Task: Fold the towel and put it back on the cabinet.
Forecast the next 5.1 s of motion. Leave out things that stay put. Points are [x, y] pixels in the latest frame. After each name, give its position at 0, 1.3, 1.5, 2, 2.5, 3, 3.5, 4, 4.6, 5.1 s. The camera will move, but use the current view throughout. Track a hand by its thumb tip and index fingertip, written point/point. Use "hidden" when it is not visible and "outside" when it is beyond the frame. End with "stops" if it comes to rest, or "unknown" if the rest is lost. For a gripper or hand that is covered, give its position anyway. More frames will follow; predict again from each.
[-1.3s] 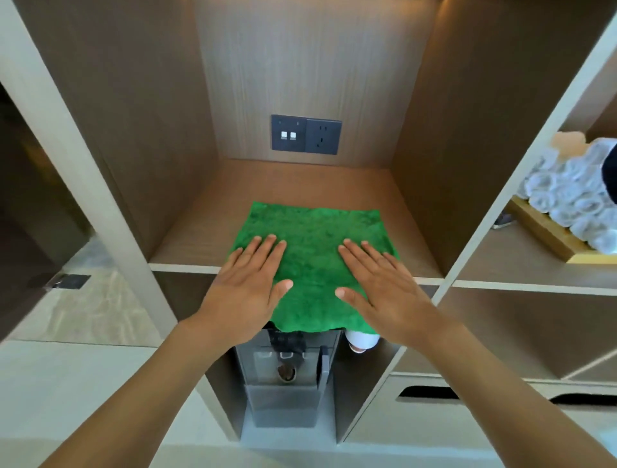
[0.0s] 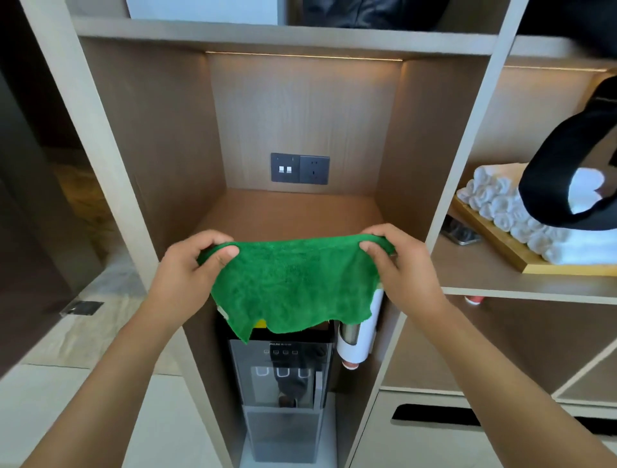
green towel: [297, 282] [293, 276] [293, 265] [292, 268] [295, 276] [313, 265] [306, 263] [334, 229] [349, 207] [349, 200]
left hand: [235, 247]/[237, 253] [275, 241]/[251, 260] [276, 255]/[279, 249] [269, 282]/[273, 258] [265, 283]/[271, 268] [272, 238]/[275, 220] [289, 260]/[294, 245] [325, 226]/[327, 214] [331, 225]/[337, 209] [335, 218]/[339, 202]
right hand: [367, 242]/[361, 243] [318, 235]/[318, 229] [313, 250]/[308, 243] [313, 285]/[307, 259] [318, 285]/[312, 271] [342, 232]/[342, 224] [310, 259]/[310, 243] [343, 227]/[342, 215] [337, 224]/[350, 208] [345, 216]/[353, 202]

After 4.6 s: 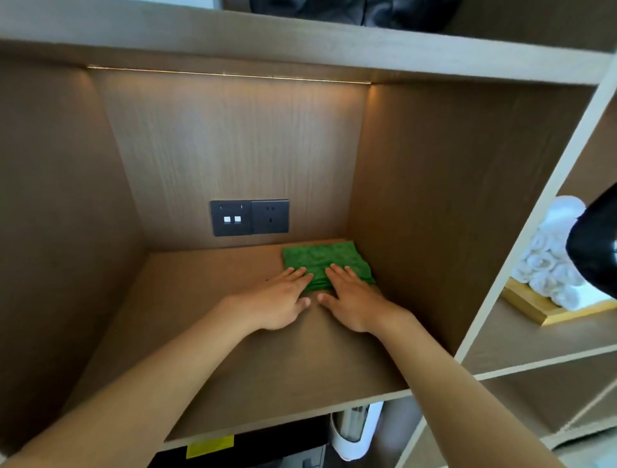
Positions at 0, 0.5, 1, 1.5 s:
left hand: [310, 295]/[311, 268] [311, 283]/[311, 258] [301, 289]/[293, 262] [316, 396]/[302, 356]
right hand: [317, 291]/[327, 264] [322, 275]/[326, 253] [323, 293]/[326, 273] [361, 375]/[350, 339]

